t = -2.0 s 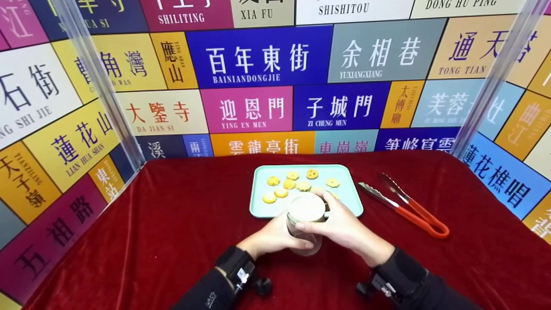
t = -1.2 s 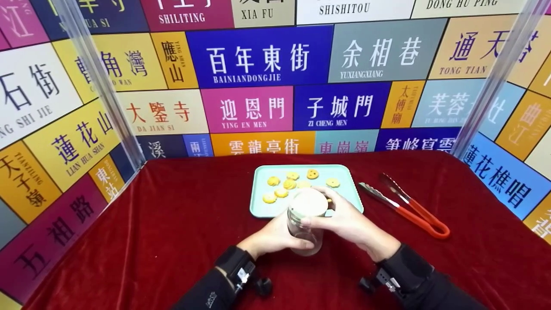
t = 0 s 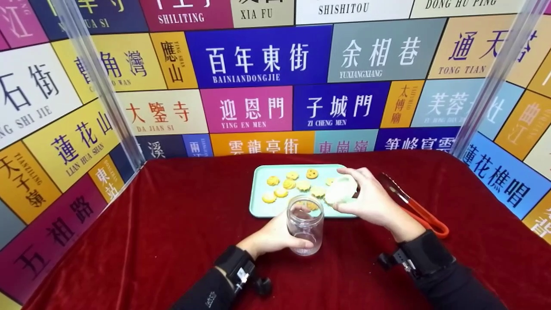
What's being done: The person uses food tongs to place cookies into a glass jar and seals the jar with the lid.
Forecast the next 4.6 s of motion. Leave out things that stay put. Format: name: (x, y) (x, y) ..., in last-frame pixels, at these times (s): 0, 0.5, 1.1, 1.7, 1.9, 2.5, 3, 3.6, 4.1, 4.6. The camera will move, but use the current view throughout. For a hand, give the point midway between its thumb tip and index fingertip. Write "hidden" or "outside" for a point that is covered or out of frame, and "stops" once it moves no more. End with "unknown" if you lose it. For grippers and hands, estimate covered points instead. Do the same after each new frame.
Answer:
pale green jar lid: (341, 190) (341, 193) (345, 206) (344, 219) (345, 225) (336, 230) (337, 236) (340, 236) (348, 239) (348, 239)
right hand: (341, 184) (339, 187) (343, 206) (344, 220) (338, 219) (338, 228) (341, 238) (343, 238) (346, 228) (402, 190)

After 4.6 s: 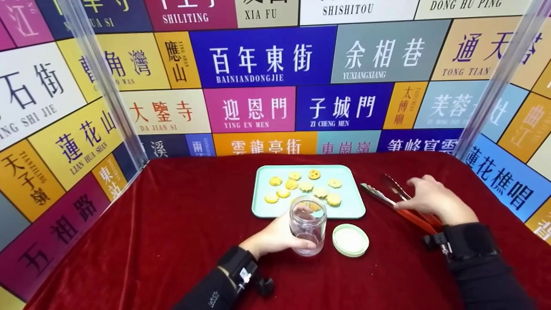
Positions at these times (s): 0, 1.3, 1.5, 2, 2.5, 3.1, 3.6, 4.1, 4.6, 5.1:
red-handled metal tongs: (408, 207) (406, 191) (401, 182) (392, 186) (381, 196) (377, 204) (376, 205) (376, 204) (378, 202) (379, 199)
right hand: (405, 192) (409, 192) (402, 180) (387, 185) (376, 196) (371, 207) (371, 206) (373, 206) (374, 203) (374, 200)

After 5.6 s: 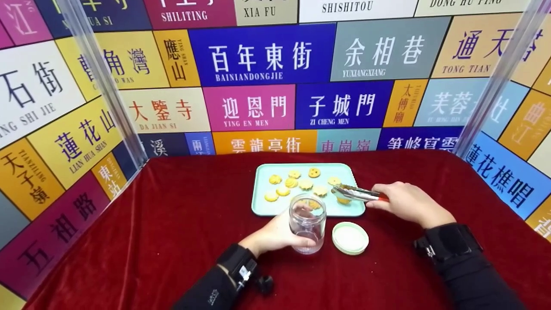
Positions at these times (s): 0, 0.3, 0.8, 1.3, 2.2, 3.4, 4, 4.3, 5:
red-handled metal tongs: (379, 197) (380, 199) (381, 189) (379, 178) (354, 197) (354, 198) (358, 188) (363, 181) (367, 188)
yellow cookie: (343, 199) (344, 198) (344, 186) (336, 174) (307, 196) (308, 241) stops
right hand: (376, 200) (377, 202) (376, 192) (373, 180) (351, 198) (350, 201) (351, 187) (359, 182) (364, 188)

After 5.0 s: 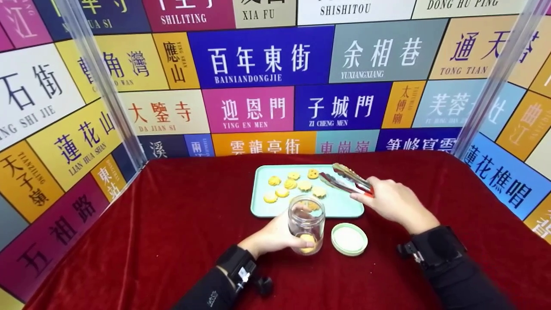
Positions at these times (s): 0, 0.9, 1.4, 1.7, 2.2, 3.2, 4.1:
red-handled metal tongs: (366, 189) (354, 202) (357, 204) (360, 204) (363, 198) (365, 181) (358, 197)
pale flower-shaped cookie: (319, 192) (324, 189) (330, 192) (332, 191) (335, 185) (325, 163) (304, 189)
right hand: (363, 189) (351, 202) (358, 201) (358, 201) (361, 198) (363, 183) (352, 200)

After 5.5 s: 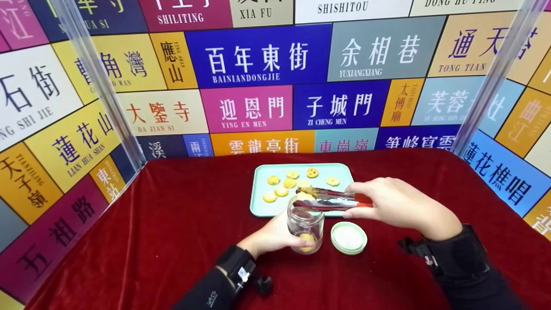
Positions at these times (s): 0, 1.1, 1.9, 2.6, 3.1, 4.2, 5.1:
red-handled metal tongs: (357, 201) (360, 194) (365, 196) (354, 209) (355, 209) (363, 200) (373, 183)
pale flower-shaped cookie: (305, 196) (301, 232) stops
golden cookie: (312, 205) (312, 205) (312, 205) (312, 205) (314, 204) (327, 187) (325, 166)
right hand: (351, 205) (350, 194) (366, 199) (351, 210) (354, 209) (362, 200) (368, 186)

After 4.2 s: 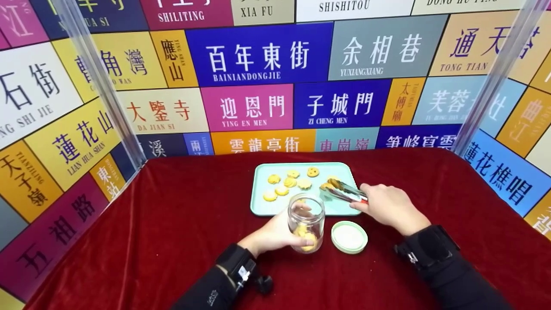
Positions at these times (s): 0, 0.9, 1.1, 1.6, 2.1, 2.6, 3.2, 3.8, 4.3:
red-handled metal tongs: (363, 199) (373, 183) (372, 184) (365, 191) (362, 200) (362, 199) (361, 199) (361, 198) (375, 180)
golden cookie: (328, 186) (326, 165) (319, 168) (308, 181) (304, 194) (304, 195) (305, 194) (310, 231) (310, 231)
right hand: (363, 199) (369, 186) (367, 187) (360, 193) (361, 205) (361, 205) (360, 205) (357, 201) (369, 182)

